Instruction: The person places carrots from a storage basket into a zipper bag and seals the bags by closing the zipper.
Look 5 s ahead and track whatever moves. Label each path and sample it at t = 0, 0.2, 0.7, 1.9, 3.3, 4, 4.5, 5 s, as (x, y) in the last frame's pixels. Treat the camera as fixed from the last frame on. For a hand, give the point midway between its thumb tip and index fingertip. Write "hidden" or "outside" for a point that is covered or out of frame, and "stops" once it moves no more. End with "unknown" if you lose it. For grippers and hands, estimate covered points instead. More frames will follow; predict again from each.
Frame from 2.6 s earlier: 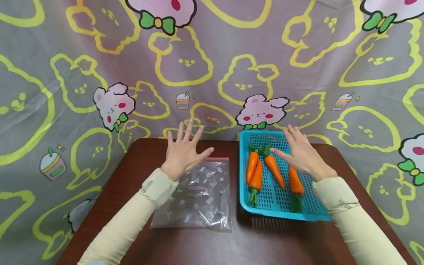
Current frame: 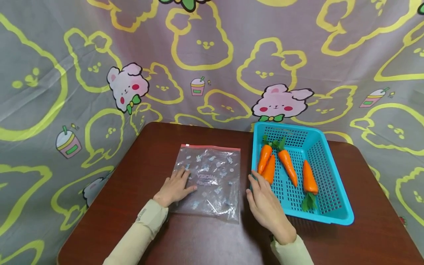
clear zipper bag with red seal: (207, 182) (207, 182) (207, 186) (205, 192) stops
left hand: (192, 180) (193, 180) (193, 186) (184, 161) (186, 169) (183, 162) stops

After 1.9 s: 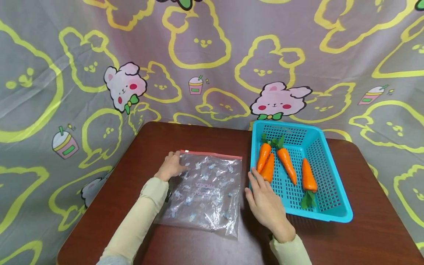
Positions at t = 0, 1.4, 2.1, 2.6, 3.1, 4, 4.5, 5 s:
clear zipper bag with red seal: (203, 191) (203, 192) (204, 193) (204, 193) (205, 193) (204, 181) (202, 181) (200, 183)
left hand: (183, 160) (185, 169) (182, 161) (180, 160) (180, 159) (178, 147) stops

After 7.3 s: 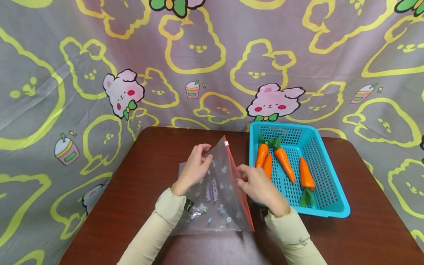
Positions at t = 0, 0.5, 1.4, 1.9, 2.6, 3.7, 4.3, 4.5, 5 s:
clear zipper bag with red seal: (213, 194) (217, 186) (216, 182) (219, 183) (223, 184) (220, 184) (220, 180) stops
left hand: (211, 151) (229, 170) (226, 166) (224, 175) (226, 179) (218, 179) (218, 174) stops
right hand: (235, 176) (239, 168) (241, 169) (249, 170) (255, 169) stops

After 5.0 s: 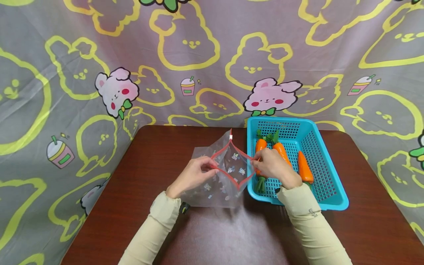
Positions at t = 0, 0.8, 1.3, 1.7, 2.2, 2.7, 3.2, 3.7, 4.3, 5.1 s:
orange carrot with green leaves: (262, 174) (262, 174) (262, 174) (262, 174) (262, 174) (254, 169) (256, 169) (258, 168) (260, 164) (260, 159)
right hand: (251, 163) (257, 157) (266, 149) (265, 158) (261, 163) (261, 165) (261, 165) (262, 167) (262, 163) (263, 151)

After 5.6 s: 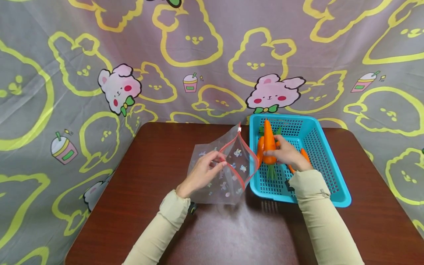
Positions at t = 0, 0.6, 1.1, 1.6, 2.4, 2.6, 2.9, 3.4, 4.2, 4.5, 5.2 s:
orange carrot with green leaves: (269, 146) (274, 138) (278, 136) (282, 132) (281, 126) (279, 126) (276, 128) (267, 133) (256, 143) (254, 146) (249, 150)
right hand: (268, 144) (271, 137) (276, 134) (284, 128) (282, 123) (279, 123) (275, 125) (267, 130) (258, 139) (257, 143) (255, 147)

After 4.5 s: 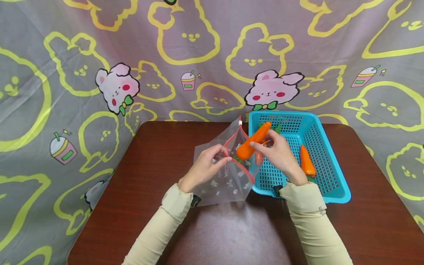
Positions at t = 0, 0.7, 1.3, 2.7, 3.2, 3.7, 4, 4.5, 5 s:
orange carrot with green leaves: (252, 144) (247, 148) (239, 154) (229, 169) (229, 168) (230, 168) (230, 170) stops
left hand: (229, 160) (230, 158) (230, 158) (228, 152) (227, 148) (228, 153) (228, 156) stops
right hand: (255, 140) (253, 144) (249, 155) (258, 152) (260, 148) (261, 148) (261, 150) (259, 153) (259, 156)

